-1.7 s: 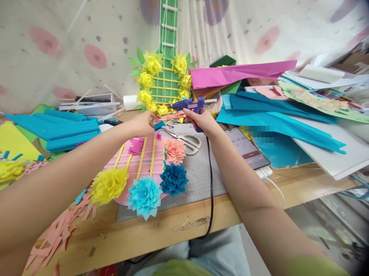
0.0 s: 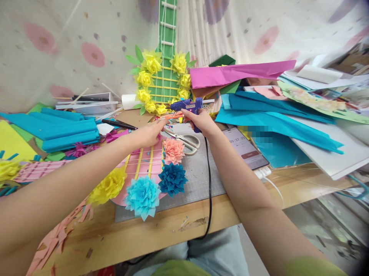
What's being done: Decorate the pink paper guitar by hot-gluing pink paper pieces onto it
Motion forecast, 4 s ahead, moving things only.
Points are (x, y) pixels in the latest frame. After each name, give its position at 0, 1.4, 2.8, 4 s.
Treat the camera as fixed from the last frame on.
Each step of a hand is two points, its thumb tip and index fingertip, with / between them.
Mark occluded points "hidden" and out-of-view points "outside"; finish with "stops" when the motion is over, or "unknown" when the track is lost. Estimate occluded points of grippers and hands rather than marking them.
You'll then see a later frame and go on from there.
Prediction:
blue-purple hot glue gun: (189, 106) (191, 104) (170, 120) (187, 106)
left hand: (156, 138)/(169, 123) (156, 137)/(163, 130) (156, 136)/(158, 131) (135, 127)/(135, 122)
right hand: (179, 110)/(187, 116) (181, 108)/(188, 112) (166, 130)/(168, 125) (180, 120)/(184, 116)

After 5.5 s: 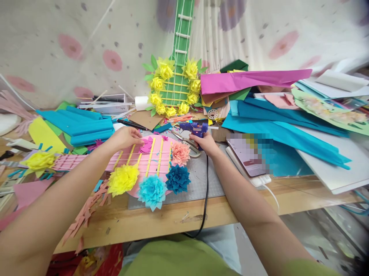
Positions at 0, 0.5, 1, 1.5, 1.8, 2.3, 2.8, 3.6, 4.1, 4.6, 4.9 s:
blue-purple hot glue gun: (196, 129) (195, 128) (194, 132) (189, 136) (189, 136) (189, 135) (202, 128) stops
small pink paper piece: hidden hidden (156, 137) (166, 140) (166, 141) (167, 141) (164, 137) (170, 131) (170, 132) (169, 132) (166, 135)
left hand: (148, 143)/(141, 140) (142, 142)/(140, 142) (158, 139)/(157, 133) (163, 139)/(161, 131) (164, 140)/(162, 131) (165, 142)/(162, 133) (165, 139)/(164, 127) (169, 137)/(180, 105) (168, 132)/(174, 100) (161, 134)/(167, 122) (163, 140)/(169, 128)
right hand: (188, 135)/(193, 137) (188, 135)/(191, 139) (187, 139)/(188, 139) (183, 143)/(180, 139) (182, 143)/(180, 139) (183, 143)/(181, 138) (194, 131)/(199, 133) (172, 134)/(174, 122) (170, 132)/(174, 125) (173, 132)/(176, 128) (170, 134)/(173, 131)

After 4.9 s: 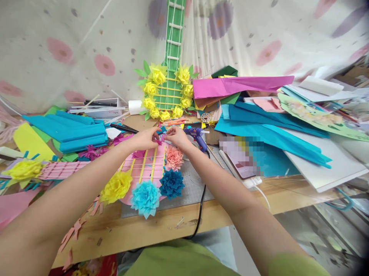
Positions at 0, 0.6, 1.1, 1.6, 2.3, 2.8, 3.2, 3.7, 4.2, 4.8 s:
left hand: (157, 145)/(163, 132) (158, 142)/(162, 135) (158, 141)/(161, 135) (156, 137)/(163, 130) (156, 138)/(160, 132) (158, 140)/(160, 133) (156, 145)/(162, 131) (157, 144)/(162, 128) (157, 145)/(161, 128) (160, 143)/(161, 129)
right hand: (164, 138)/(167, 135) (163, 139)/(166, 136) (162, 139)/(165, 137) (164, 141)/(164, 138) (163, 143)/(165, 138) (160, 144)/(164, 138) (164, 144)/(166, 138) (165, 144)/(160, 136) stops

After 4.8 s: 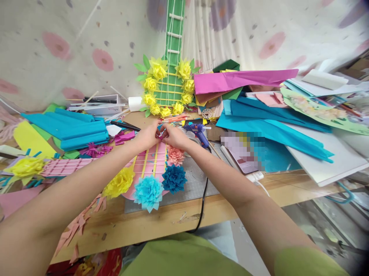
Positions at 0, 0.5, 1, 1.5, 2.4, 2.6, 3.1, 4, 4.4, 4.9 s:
blue-purple hot glue gun: (197, 129) (197, 129) (197, 129) (197, 129) (197, 129) (197, 129) (197, 130) (198, 125) (184, 134) (180, 135)
small pink paper piece: hidden hidden hidden hidden hidden hidden (144, 139) (149, 139) (155, 141) (155, 140)
left hand: (161, 139)/(162, 126) (160, 140)/(160, 126) (160, 140)/(160, 126) (160, 140)/(161, 128) (135, 139)/(130, 135) (143, 142)/(139, 138) (143, 143)/(146, 141) (151, 142)/(149, 137) (154, 144)/(149, 138) (157, 143)/(149, 137)
right hand: (165, 141)/(160, 133) (165, 141)/(159, 133) (164, 141)/(159, 133) (164, 141)/(160, 133) (196, 145)/(199, 148) (200, 142)/(204, 147) (196, 137)/(204, 134) (195, 131)/(198, 131) (180, 141)/(181, 139) (175, 143)/(177, 140)

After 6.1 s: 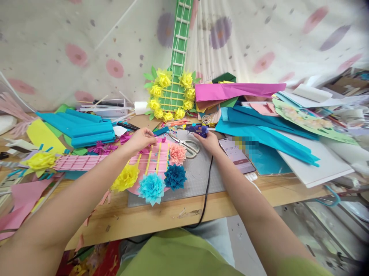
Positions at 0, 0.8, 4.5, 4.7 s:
small pink paper piece: (157, 140) (166, 133) (166, 139) (167, 139)
left hand: (161, 142)/(153, 136) (166, 131)/(159, 130) (164, 142)/(166, 133) (165, 141)/(167, 134)
right hand: (193, 133)/(197, 133) (171, 132)/(178, 127) (167, 138)/(167, 133) (169, 141)/(169, 136)

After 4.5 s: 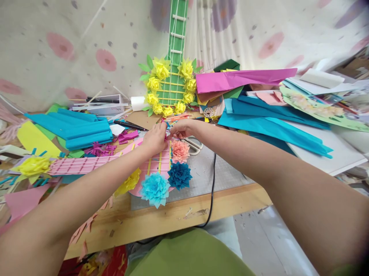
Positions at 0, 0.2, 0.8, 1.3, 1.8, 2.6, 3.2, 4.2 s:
left hand: (165, 140)/(166, 129) (166, 139)/(167, 130) (163, 140)/(164, 129) (163, 140)/(165, 130) (145, 123)/(141, 115) (143, 126)/(145, 129) (144, 141)/(141, 137) (144, 147)/(139, 133)
right hand: (168, 135)/(168, 130) (170, 138)/(170, 133) (169, 139)/(166, 131) (169, 138)/(166, 132) (178, 132)/(180, 129) (204, 140)/(207, 142) (199, 137)/(202, 133) (200, 136)/(202, 132)

